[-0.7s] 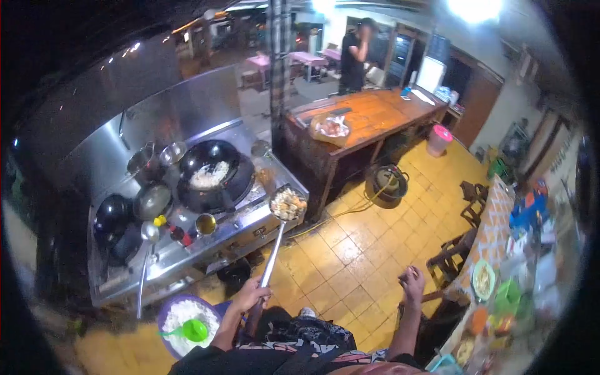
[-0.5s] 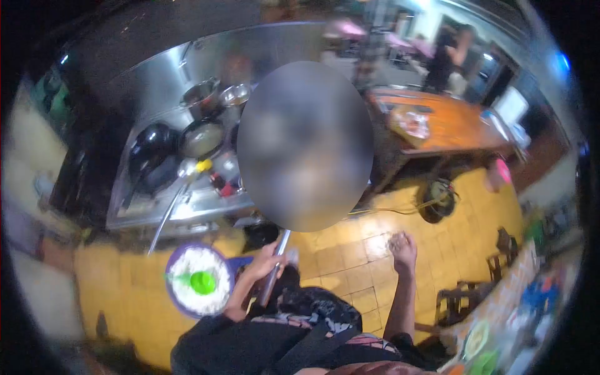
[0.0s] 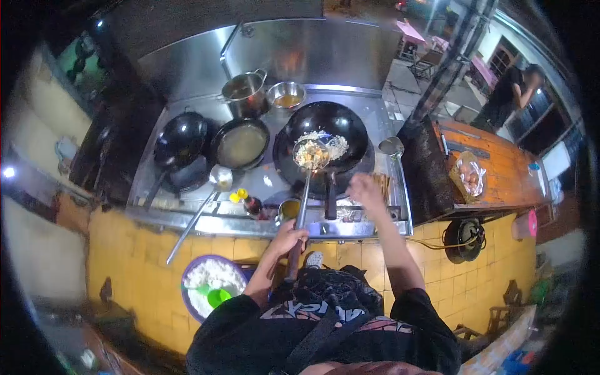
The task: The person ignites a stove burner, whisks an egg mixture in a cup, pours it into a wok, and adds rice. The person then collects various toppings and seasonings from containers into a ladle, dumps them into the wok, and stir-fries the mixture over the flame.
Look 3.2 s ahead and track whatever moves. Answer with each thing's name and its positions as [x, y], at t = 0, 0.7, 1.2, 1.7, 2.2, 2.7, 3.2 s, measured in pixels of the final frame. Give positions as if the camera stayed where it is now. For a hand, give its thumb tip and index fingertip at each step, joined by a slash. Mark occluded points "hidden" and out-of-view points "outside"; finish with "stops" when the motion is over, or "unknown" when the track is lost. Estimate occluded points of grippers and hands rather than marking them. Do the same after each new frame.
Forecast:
long-handled metal ladle with wooden grip: [307, 187] [356, 162] [369, 158] [362, 159] [357, 150] [350, 151] [366, 167]
left hand: [308, 233]/[307, 231] [327, 187]/[328, 195] [337, 205]/[332, 205] [335, 206]/[332, 210] [336, 207]/[335, 210] [342, 200]/[341, 205] [350, 208]/[349, 209]
right hand: [354, 184]/[353, 181] [358, 201]/[359, 205] [388, 195]/[386, 185] [393, 194]/[390, 184] [382, 189]/[382, 180] [372, 193]/[371, 186] [403, 202]/[399, 191]

